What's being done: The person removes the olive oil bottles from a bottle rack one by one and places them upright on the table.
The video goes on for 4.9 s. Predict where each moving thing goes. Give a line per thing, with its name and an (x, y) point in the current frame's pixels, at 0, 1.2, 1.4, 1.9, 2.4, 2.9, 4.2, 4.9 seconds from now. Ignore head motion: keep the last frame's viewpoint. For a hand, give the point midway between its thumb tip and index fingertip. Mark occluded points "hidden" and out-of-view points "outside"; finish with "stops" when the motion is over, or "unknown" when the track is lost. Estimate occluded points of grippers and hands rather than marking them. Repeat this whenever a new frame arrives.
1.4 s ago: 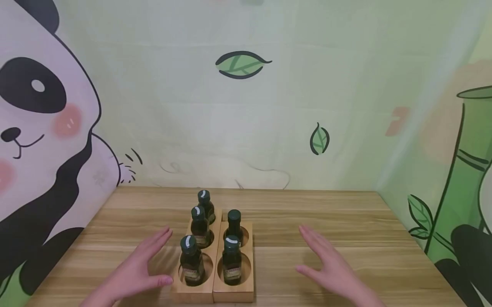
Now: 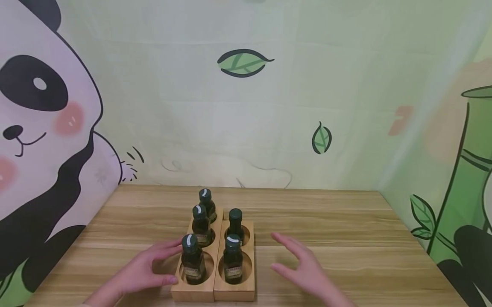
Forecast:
small dark olive oil bottle with white-striped cap: (233, 260) (233, 260) (233, 260) (233, 260) (233, 260) (233, 261) (253, 246) (279, 232)
right hand: (267, 240) (247, 235) (244, 235) (233, 235) (229, 234) (229, 235) (250, 225) (277, 213)

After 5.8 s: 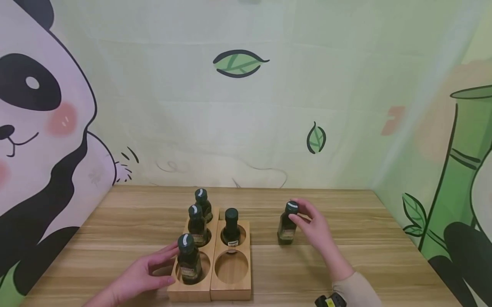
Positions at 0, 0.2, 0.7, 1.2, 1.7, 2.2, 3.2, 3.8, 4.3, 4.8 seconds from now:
right hand: (284, 204) (284, 202) (285, 200) (284, 200) (284, 199) (286, 197) (292, 197) (279, 207) (263, 211) (251, 211)

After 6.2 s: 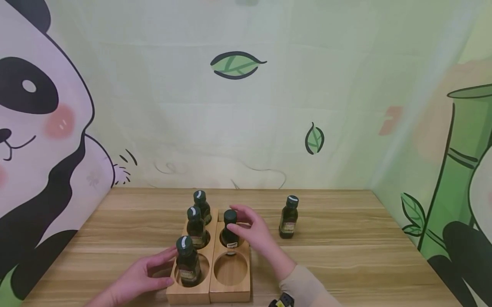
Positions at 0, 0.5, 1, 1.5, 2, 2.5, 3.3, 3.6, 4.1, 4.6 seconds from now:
small dark olive oil bottle with white label: (230, 231) (230, 231) (231, 231) (232, 225) (242, 218) (261, 222) (293, 228) (304, 227) (311, 224) (314, 221)
right hand: (228, 210) (227, 211) (228, 211) (232, 205) (241, 198) (260, 201) (291, 207) (301, 205) (307, 203) (309, 200)

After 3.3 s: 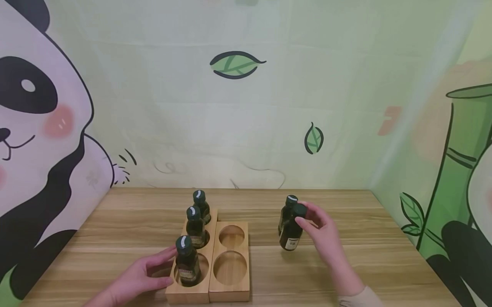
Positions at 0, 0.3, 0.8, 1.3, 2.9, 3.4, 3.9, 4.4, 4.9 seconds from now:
small dark olive oil bottle with white label: (293, 228) (303, 227) (310, 223) (313, 220) (310, 218) stops
right hand: (291, 206) (300, 205) (306, 203) (309, 199) (305, 198) (306, 198) (310, 203) (313, 206) (306, 209)

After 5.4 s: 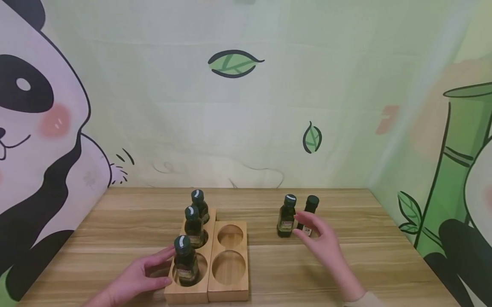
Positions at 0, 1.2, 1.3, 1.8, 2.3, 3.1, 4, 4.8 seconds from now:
right hand: (288, 216) (242, 225) (237, 226) (216, 229) (198, 231) (184, 237) (182, 236) (184, 230)

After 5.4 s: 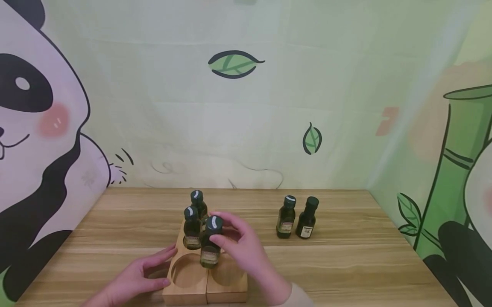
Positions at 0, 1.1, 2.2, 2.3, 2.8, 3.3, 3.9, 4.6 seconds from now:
small dark olive oil bottle with white-striped cap: (211, 242) (260, 237) (311, 235) (314, 234) (324, 230) (329, 226) (329, 222) (328, 220)
right hand: (211, 219) (258, 214) (306, 212) (309, 212) (319, 209) (322, 205) (323, 201) (321, 199)

